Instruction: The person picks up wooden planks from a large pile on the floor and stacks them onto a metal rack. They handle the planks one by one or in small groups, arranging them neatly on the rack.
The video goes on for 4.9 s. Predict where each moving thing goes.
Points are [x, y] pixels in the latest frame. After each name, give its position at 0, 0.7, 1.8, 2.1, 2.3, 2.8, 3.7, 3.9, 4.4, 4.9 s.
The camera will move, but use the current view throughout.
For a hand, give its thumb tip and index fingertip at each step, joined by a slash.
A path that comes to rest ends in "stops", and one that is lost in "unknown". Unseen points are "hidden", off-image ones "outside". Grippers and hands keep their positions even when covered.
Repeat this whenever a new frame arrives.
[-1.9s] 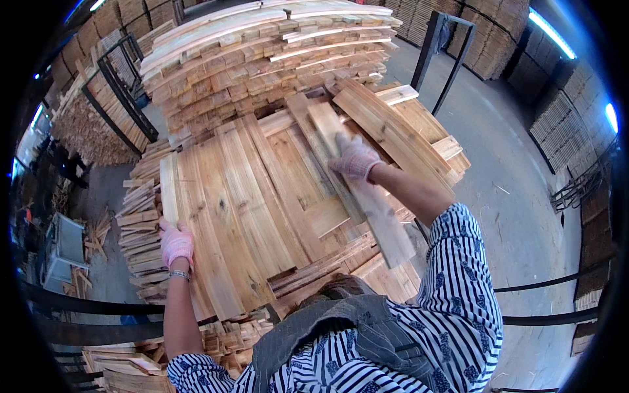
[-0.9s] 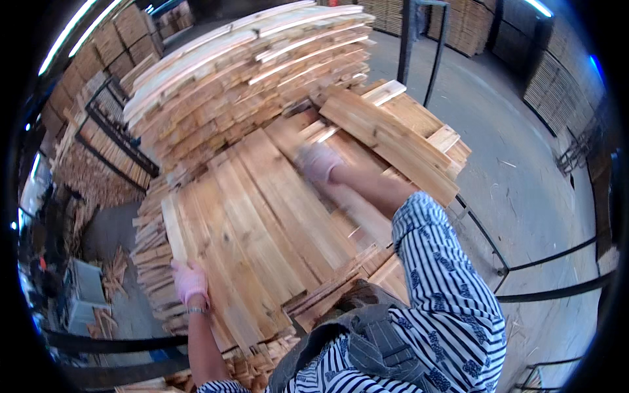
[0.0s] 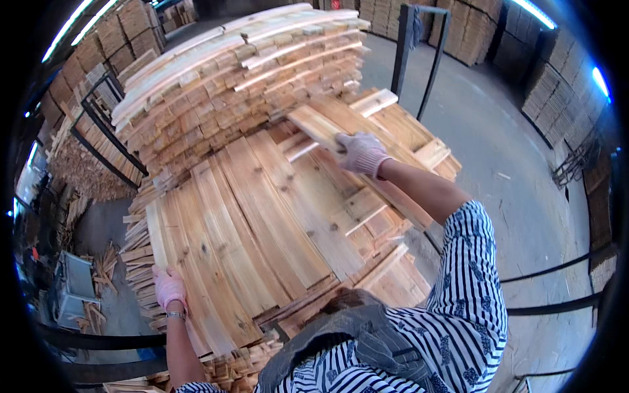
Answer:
yellowish knotty plank: [359, 162] [321, 192] stops
narrow tan plank: [374, 145] [350, 156] [340, 170] [341, 185] stops
light tan plank: hidden [371, 147] [371, 147] [356, 165] [356, 165] [357, 168] [363, 176] stops
wide orange-brown plank: [383, 140] [383, 140] [383, 140] [383, 140] [383, 140] [383, 140] [364, 156] [363, 160] [364, 150] hidden
left hand: [168, 271]/[154, 271] [166, 269]/[151, 268] [166, 271]/[152, 272] [164, 271]/[150, 272] [166, 273]/[152, 274] [165, 275]/[150, 275] [163, 274]/[149, 273] [164, 272]/[151, 272] [172, 285]/[163, 281] [177, 263]/[160, 270]
right hand: [339, 164]/[341, 151] [332, 151]/[339, 138] [319, 162]/[326, 152] [336, 153]/[340, 143] [320, 150]/[315, 144] [332, 153]/[336, 139] [352, 157]/[359, 137] [349, 165]/[357, 145] [366, 160]/[367, 148] [375, 123]/[374, 109]

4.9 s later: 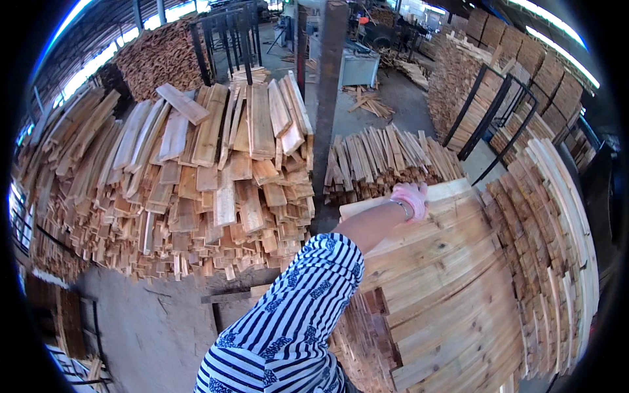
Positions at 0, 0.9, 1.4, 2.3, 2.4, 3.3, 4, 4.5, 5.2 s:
bundle of wooden planks: [133, 138] [133, 138] [127, 137] [140, 111] [145, 132] [247, 146] [471, 375] [451, 338] [454, 340]
small bunch of tan planks: hidden hidden hidden hidden hidden hidden outside [463, 385] outside
left hand: [424, 207]/[418, 187] [116, 187]/[123, 185] [124, 161]/[126, 167] [152, 121]/[156, 119] [146, 149]/[160, 147] [220, 147]/[259, 142] [487, 326]/[488, 321] [450, 332]/[461, 310] [449, 326]/[457, 304]
right hand: outside [219, 115]/[227, 96] [168, 116]/[179, 117] [157, 112]/[171, 116] [175, 127]/[188, 137] [223, 182]/[298, 144] [497, 380]/[506, 361] [469, 368]/[486, 372] outside

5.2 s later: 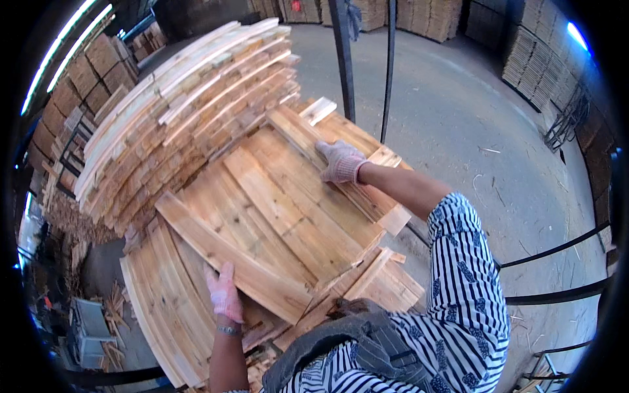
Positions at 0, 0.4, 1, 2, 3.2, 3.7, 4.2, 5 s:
bundle of wooden planks: [234, 257] [230, 259] [222, 268] [169, 262] [165, 300] [161, 335] [189, 376] [211, 364]
small bunch of tan planks: [329, 165] [348, 155] [358, 149] [352, 135] stops
pale long plank: hidden hidden hidden [242, 220] [393, 261] [350, 235] [343, 252] [415, 241]
short tan plank: hidden hidden hidden hidden [413, 256] [359, 242] hidden hidden
left hand: [227, 263]/[210, 256] [225, 266]/[208, 256] [205, 264]/[213, 258] [191, 263]/[167, 248] [149, 299]/[166, 279] [133, 333]/[139, 311] [158, 378]/[167, 363] [192, 354]/[205, 347]
right hand: [326, 170]/[325, 149] [349, 165]/[345, 144] [354, 145]/[362, 134] [223, 218]/[220, 181] [409, 248]/[420, 242] [364, 221]/[384, 221] [357, 233]/[373, 231] [429, 222]/[443, 216]

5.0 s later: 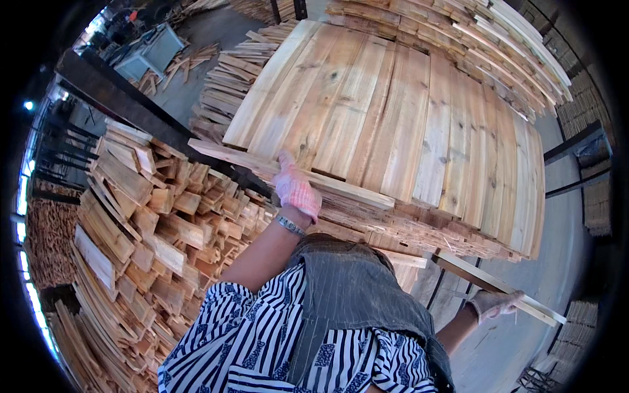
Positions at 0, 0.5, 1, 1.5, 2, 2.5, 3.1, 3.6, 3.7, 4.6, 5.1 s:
bundle of wooden planks: [290, 175] [294, 172] [220, 121] [345, 143] [331, 129] [315, 152] [335, 128] [361, 143] stops
pale long plank: [499, 288] [541, 254] [509, 160] [482, 178] [464, 185] [473, 209] [484, 210] hidden hidden hidden hidden
short tan plank: hidden hidden [515, 147] [486, 168] [487, 196] [484, 207] [504, 209] [482, 153] [428, 130] [143, 232] [102, 224]
left hand: [288, 147]/[294, 156] [300, 158]/[285, 163] [265, 164]/[230, 132] [342, 161]/[350, 118] [326, 148]/[333, 109] [304, 135]/[316, 98] [300, 140]/[310, 101] [460, 247]/[437, 167] [453, 259]/[403, 171] [100, 297]/[100, 302] [113, 337]/[111, 309]
right hand: [525, 289]/[518, 298] [555, 254]/[563, 250] [516, 203]/[534, 171] [494, 205]/[507, 172] [510, 239]/[516, 193] [490, 220]/[490, 198] [496, 225]/[493, 193] [499, 215]/[480, 144] [453, 195]/[427, 117] [163, 261]/[154, 224] [133, 268]/[124, 226]

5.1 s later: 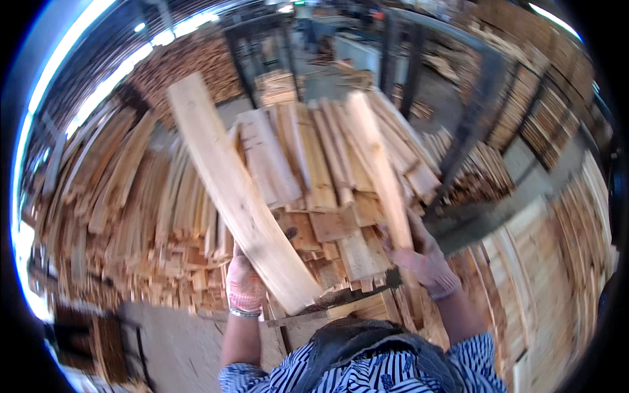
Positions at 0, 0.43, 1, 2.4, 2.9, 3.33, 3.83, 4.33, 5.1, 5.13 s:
short tan plank: [385, 187] [452, 180] [588, 227] [546, 336] [553, 321] [556, 332] [558, 332] hidden hidden hidden
wide pale plank: [236, 196] [385, 118] [602, 182] [541, 243] [535, 240] [541, 245] [547, 246] hidden hidden hidden
pale knotted plank: hidden hidden hidden hidden hidden hidden hidden [594, 210] [218, 148] [207, 145]
left hand: [232, 247]/[251, 222] [399, 196]/[401, 190] [587, 228]/[587, 207] [535, 242]/[547, 232] [525, 232]/[539, 220] [531, 236]/[544, 226] [542, 249]/[554, 241] unknown
right hand: [394, 253]/[394, 209] [430, 268]/[465, 213] [564, 256]/[591, 240] [545, 360]/[555, 344] [551, 331]/[560, 313] [559, 327]/[557, 329] [558, 347]/[568, 326] [566, 277]/[567, 232] [204, 119]/[218, 146] [183, 116]/[200, 141]

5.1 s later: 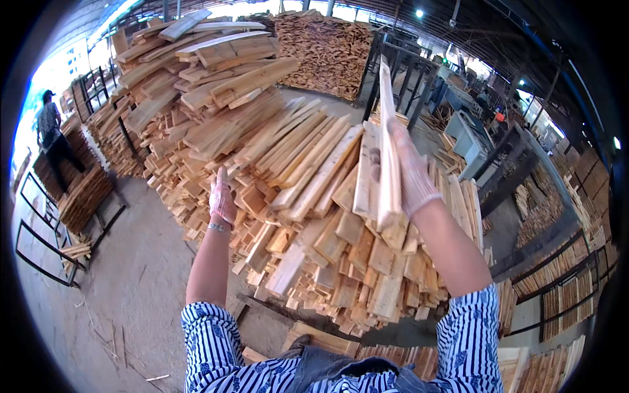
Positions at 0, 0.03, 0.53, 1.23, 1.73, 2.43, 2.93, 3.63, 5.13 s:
pale knotted plank: [388, 147] [381, 137] [279, 143] [306, 128] [307, 132] [320, 137] [302, 142] [362, 236] outside
bundle of wooden planks: [270, 142] [270, 142] [254, 145] [292, 126] [287, 124] [302, 127] [290, 127] [324, 223] [492, 351]
left hand: [226, 171]/[226, 173] [222, 167]/[223, 170] [233, 165]/[235, 162] [291, 140]/[286, 138] [270, 133]/[268, 133] [292, 139]/[285, 140] [272, 144]/[281, 148] [313, 205]/[327, 209] [494, 368]/[503, 344]
right hand: [402, 122]/[384, 145] [388, 105]/[372, 129] [262, 162]/[290, 147] [309, 124]/[317, 124] [296, 130]/[295, 134] [318, 135]/[312, 139] [293, 147]/[311, 152] [367, 288]/[382, 247] unknown

